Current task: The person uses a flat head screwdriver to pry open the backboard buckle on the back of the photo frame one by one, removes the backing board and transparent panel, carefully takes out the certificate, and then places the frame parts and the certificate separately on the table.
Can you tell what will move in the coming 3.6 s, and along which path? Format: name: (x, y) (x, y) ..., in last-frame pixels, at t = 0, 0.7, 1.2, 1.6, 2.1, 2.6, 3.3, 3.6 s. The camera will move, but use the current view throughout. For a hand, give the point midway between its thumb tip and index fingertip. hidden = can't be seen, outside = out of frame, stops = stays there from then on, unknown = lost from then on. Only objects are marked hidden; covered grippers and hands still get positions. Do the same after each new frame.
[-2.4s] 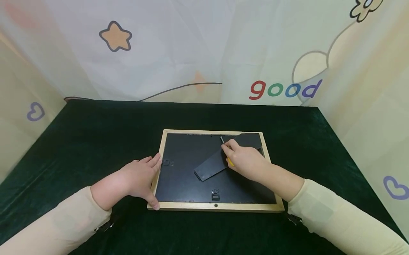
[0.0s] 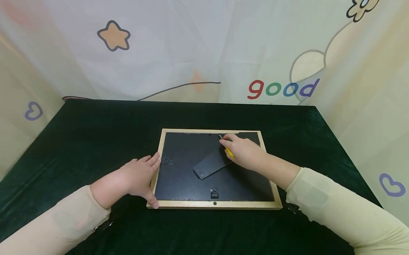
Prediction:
yellow-handled flat head screwdriver: (227, 148) (229, 139) (227, 143) (232, 133) (232, 131) (227, 138) (226, 121) (228, 123)
right hand: (224, 146) (227, 138) (225, 141) (228, 133) (228, 131) (224, 138) (224, 120) (226, 122)

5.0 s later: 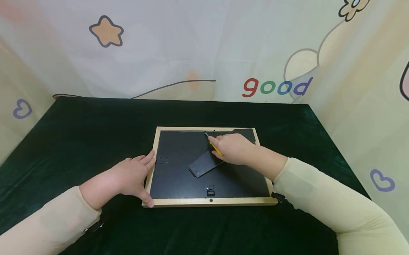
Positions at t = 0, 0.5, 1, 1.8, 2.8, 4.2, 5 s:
yellow-handled flat head screwdriver: (215, 147) (214, 152) (213, 137) (217, 124) (225, 120) (224, 151) (244, 143)
right hand: (213, 145) (212, 147) (212, 137) (217, 121) (226, 115) (225, 155) (236, 141)

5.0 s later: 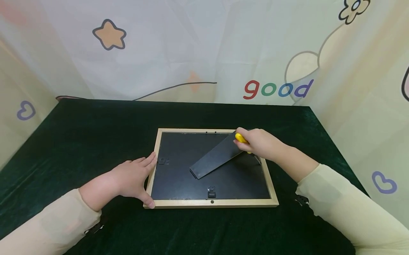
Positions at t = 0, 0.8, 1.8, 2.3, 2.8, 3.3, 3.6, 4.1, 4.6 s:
yellow-handled flat head screwdriver: (245, 145) (265, 147) (271, 148) (267, 147) (269, 143) (292, 175) (290, 179) stops
right hand: (237, 142) (258, 137) (266, 136) (261, 136) (264, 132) (280, 157) (279, 161) (277, 160) (258, 135)

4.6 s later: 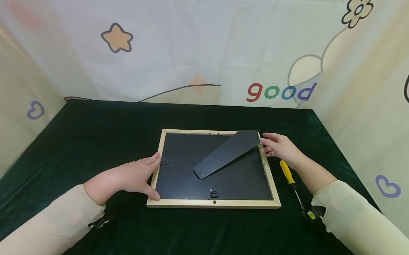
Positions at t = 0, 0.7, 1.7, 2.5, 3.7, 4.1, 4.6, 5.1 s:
left hand: (167, 173) (166, 168) (163, 167) (164, 159) (170, 164) (168, 170) (168, 169) (170, 164)
right hand: (260, 137) (253, 133) (254, 131) (254, 132) (254, 131) (254, 130) (254, 134) (258, 136)

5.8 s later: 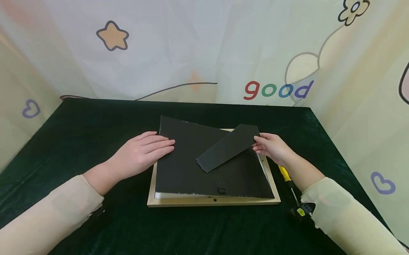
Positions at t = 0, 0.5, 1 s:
black backing board with stand: (213, 159) (207, 168) hidden
left hand: (173, 149) (165, 157) unknown

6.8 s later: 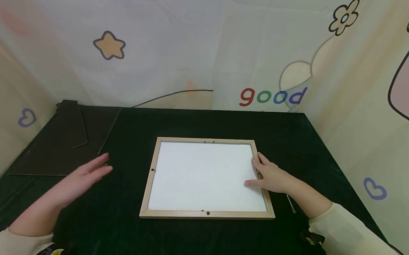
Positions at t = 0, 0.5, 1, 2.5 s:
left hand: (116, 157) (159, 187) stops
right hand: (247, 166) (247, 168) (245, 171) (256, 164)

